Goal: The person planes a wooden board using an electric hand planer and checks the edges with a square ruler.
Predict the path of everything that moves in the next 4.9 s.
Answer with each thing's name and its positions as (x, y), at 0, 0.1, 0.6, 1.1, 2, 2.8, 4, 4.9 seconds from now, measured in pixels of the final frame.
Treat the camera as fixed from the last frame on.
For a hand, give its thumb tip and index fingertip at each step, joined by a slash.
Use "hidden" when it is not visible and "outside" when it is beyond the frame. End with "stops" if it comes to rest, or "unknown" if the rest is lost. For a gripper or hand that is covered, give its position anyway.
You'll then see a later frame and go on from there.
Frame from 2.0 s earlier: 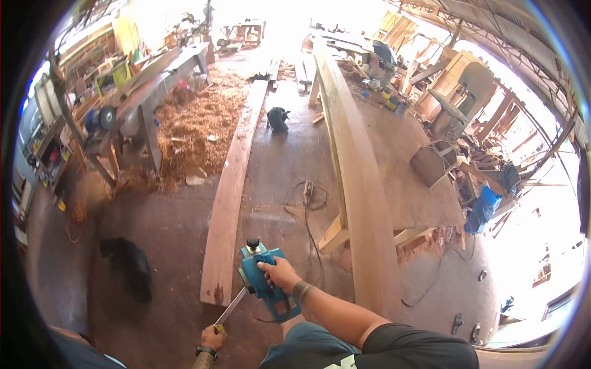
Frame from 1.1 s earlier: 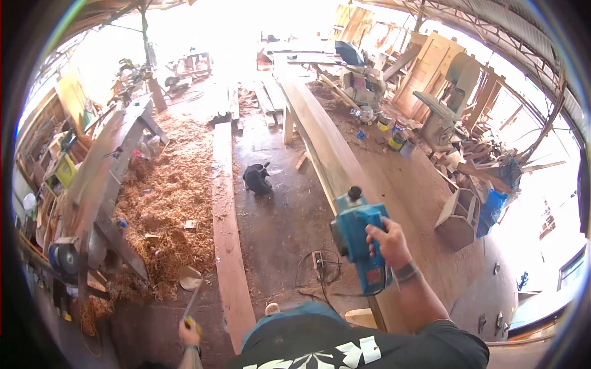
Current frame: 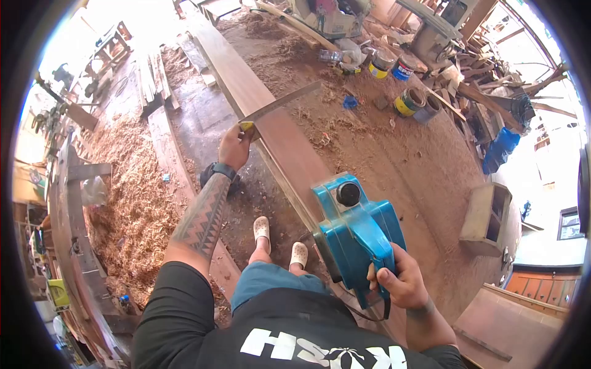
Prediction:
blue electric hand planer: (358, 240) (358, 237) (323, 198) (284, 152) (233, 81) (285, 153) (242, 68) (341, 206)
metal square ruler with yellow corner: (272, 108) (273, 106) (273, 108) (201, 165) (218, 214) (233, 214) (197, 181) (272, 106)
left hand: (250, 131)/(248, 127) (251, 131)/(248, 127) (253, 130)/(248, 130) (205, 189)/(204, 187) (213, 236)/(212, 235) (223, 233)/(222, 230) (196, 204)/(196, 203) (252, 127)/(246, 126)
right hand: (379, 269)/(371, 252) (380, 266)/(370, 252) (347, 208)/(339, 217) (296, 141)/(298, 161) (229, 49)/(231, 70) (296, 136)/(300, 157) (246, 41)/(250, 57) (355, 212)/(355, 212)

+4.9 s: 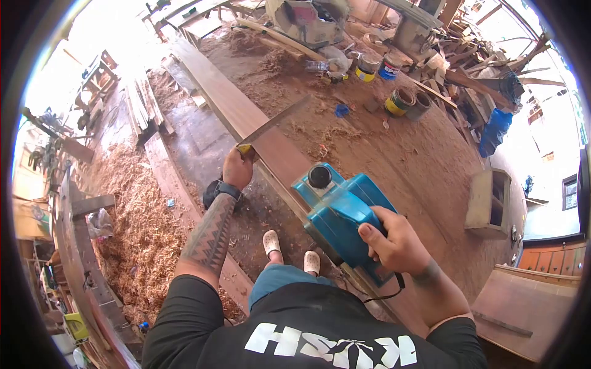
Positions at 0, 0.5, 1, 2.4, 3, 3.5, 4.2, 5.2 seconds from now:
blue electric hand planer: (347, 221) (297, 169) (247, 126) outside outside outside outside outside
metal square ruler with yellow corner: (268, 127) (253, 130) (201, 213) (410, 249) (477, 336) (478, 359) outside outside
left hand: (252, 150)/(246, 150) (239, 152)/(235, 151) (203, 235)/(200, 234) (379, 252)/(378, 249) (457, 343)/(463, 337) (465, 364)/(469, 358) outside outside
right hand: (361, 226)/(361, 224) (299, 159)/(314, 173) (238, 100)/(254, 120) outside outside outside outside outside

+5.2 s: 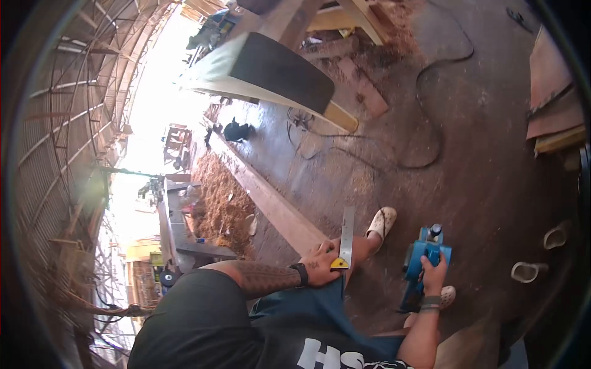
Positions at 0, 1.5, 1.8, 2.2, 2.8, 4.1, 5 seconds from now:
blue electric hand planer: (426, 266) (428, 267) (426, 269) (424, 270) (419, 263) (192, 158) (167, 115)
metal square ruler with yellow corner: (346, 240) (350, 241) (348, 242) (344, 245) (338, 250) (248, 244) (192, 201)
left hand: (340, 273)/(337, 257) (341, 274)/(339, 257) (338, 275)/(337, 257) (336, 277)/(334, 260) (333, 282)/(329, 267) (242, 256)/(249, 259) (191, 202)/(193, 207)
right hand: (423, 258)/(435, 251) (420, 261)/(438, 253) (417, 263)/(435, 255) (414, 265)/(433, 256) (408, 261)/(427, 250) (185, 168)/(198, 145) (162, 117)/(170, 111)

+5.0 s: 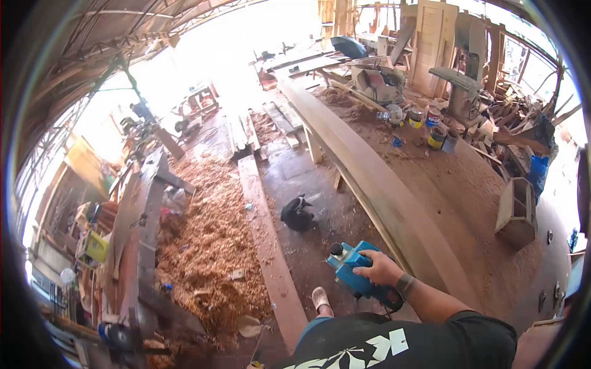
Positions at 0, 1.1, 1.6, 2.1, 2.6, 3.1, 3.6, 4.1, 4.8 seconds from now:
blue electric hand planer: (364, 273) (348, 116) (336, 107) (326, 100) (316, 96) (311, 88) (353, 101) (355, 139) (297, 348)
metal square ruler with yellow corner: (256, 351) (329, 111) (329, 111) (290, 144) (293, 168) (293, 168) (314, 87) (403, 135) outside
left hand: (261, 358)/(257, 360) (318, 121)/(316, 120) (318, 118)/(317, 119) (293, 154)/(291, 157) (287, 175)/(285, 176) (287, 173)/(285, 173) (311, 102)/(311, 100) (370, 139)/(381, 137) (346, 359)/(370, 359)
right hand: (356, 271)/(361, 256) (353, 112)/(358, 117) (338, 103)/(343, 112) (327, 96)/(332, 104) (315, 89)/(320, 96) (309, 78)/(311, 84) (354, 101)/(358, 102) (349, 134)/(364, 145) (296, 341)/(308, 356)

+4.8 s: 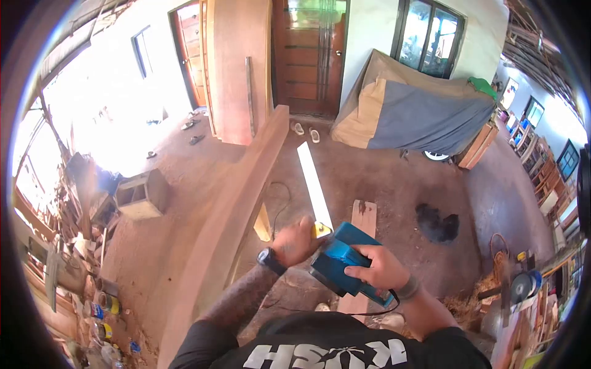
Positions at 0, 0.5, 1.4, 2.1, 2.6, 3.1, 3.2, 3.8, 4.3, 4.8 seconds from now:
blue electric hand planer: (351, 265) (389, 192) (347, 99) (319, 93) (320, 114) (324, 129) stops
metal square ruler with yellow corner: (315, 192) (257, 138) (327, 95) (299, 99) (305, 123) (309, 138) stops
left hand: (322, 238)/(307, 227) (270, 157)/(261, 152) (332, 105)/(327, 105) (310, 106)/(307, 107) (317, 125)/(313, 125) (322, 139)/(316, 139) stops
right hand: (348, 269)/(346, 255) (394, 184)/(396, 188) (348, 98)/(346, 99) (320, 93)/(315, 96) (324, 112)/(319, 116) (328, 127)/(324, 130) stops

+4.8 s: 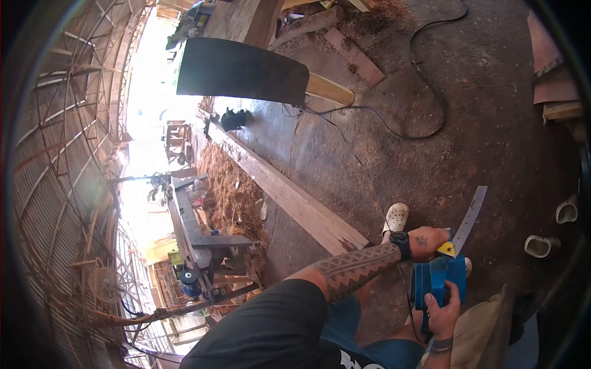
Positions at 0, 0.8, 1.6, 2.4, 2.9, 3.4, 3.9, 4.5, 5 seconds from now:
blue electric hand planer: (440, 284) (285, 288) (102, 113) (120, 90) (124, 91) (127, 94) (130, 94) (137, 92) (142, 91)
metal square ruler with yellow corner: (467, 222) (292, 226) (241, 168) (239, 144) (232, 144) (222, 142) (219, 141) (195, 133) (178, 125)
left hand: (437, 254)/(443, 243) (297, 230)/(297, 234) (236, 189)/(246, 188) (236, 147)/(244, 152) (229, 149)/(235, 151) (220, 146)/(226, 148) (216, 143)/(223, 145) (196, 134)/(199, 137) (179, 125)/(181, 127)
right hand: (430, 296)/(442, 284) (262, 308)/(301, 289) (90, 101)/(98, 104) (105, 91)/(124, 85) (117, 89)/(126, 87) (120, 90)/(130, 88) (124, 89)/(133, 87) (130, 86)/(139, 84) (135, 86)/(143, 85)

